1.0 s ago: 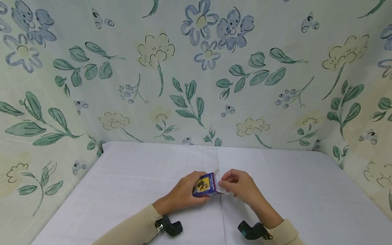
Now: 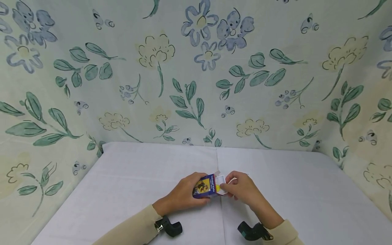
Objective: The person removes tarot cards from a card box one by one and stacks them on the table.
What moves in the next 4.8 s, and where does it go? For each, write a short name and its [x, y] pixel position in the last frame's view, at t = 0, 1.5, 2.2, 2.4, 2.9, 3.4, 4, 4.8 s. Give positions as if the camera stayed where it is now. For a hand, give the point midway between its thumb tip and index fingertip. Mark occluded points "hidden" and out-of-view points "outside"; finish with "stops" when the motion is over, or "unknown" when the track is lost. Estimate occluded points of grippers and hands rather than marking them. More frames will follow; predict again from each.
white tarot card with yellow sun: [220, 184] [232, 177] [240, 171] [244, 169] [249, 169] [251, 170] [248, 178] [246, 182]
right hand: [226, 185] [247, 173] [254, 164] [256, 163] [258, 166] [262, 165] [258, 173] [255, 178]

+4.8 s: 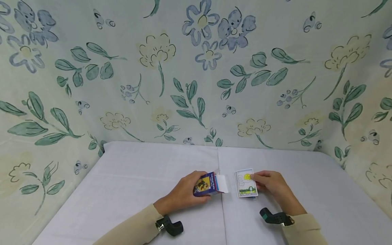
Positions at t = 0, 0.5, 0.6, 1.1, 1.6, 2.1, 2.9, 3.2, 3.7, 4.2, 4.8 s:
white tarot card with yellow sun: [247, 183] [245, 185] [245, 185] [247, 186] [247, 186] [245, 194] stops
right hand: [256, 177] [256, 180] [256, 180] [256, 182] [256, 183] [255, 181] [229, 179] [224, 183] [222, 187] [225, 186] [234, 181]

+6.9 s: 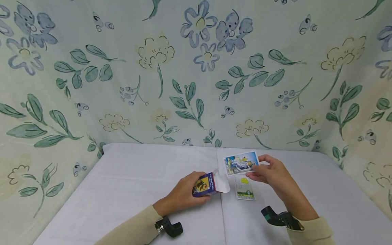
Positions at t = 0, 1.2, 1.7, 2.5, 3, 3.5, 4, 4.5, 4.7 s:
blue illustrated tarot card: [242, 163] [247, 175] [244, 180] [245, 184] stops
right hand: [256, 164] [256, 173] [254, 178] [255, 183] stops

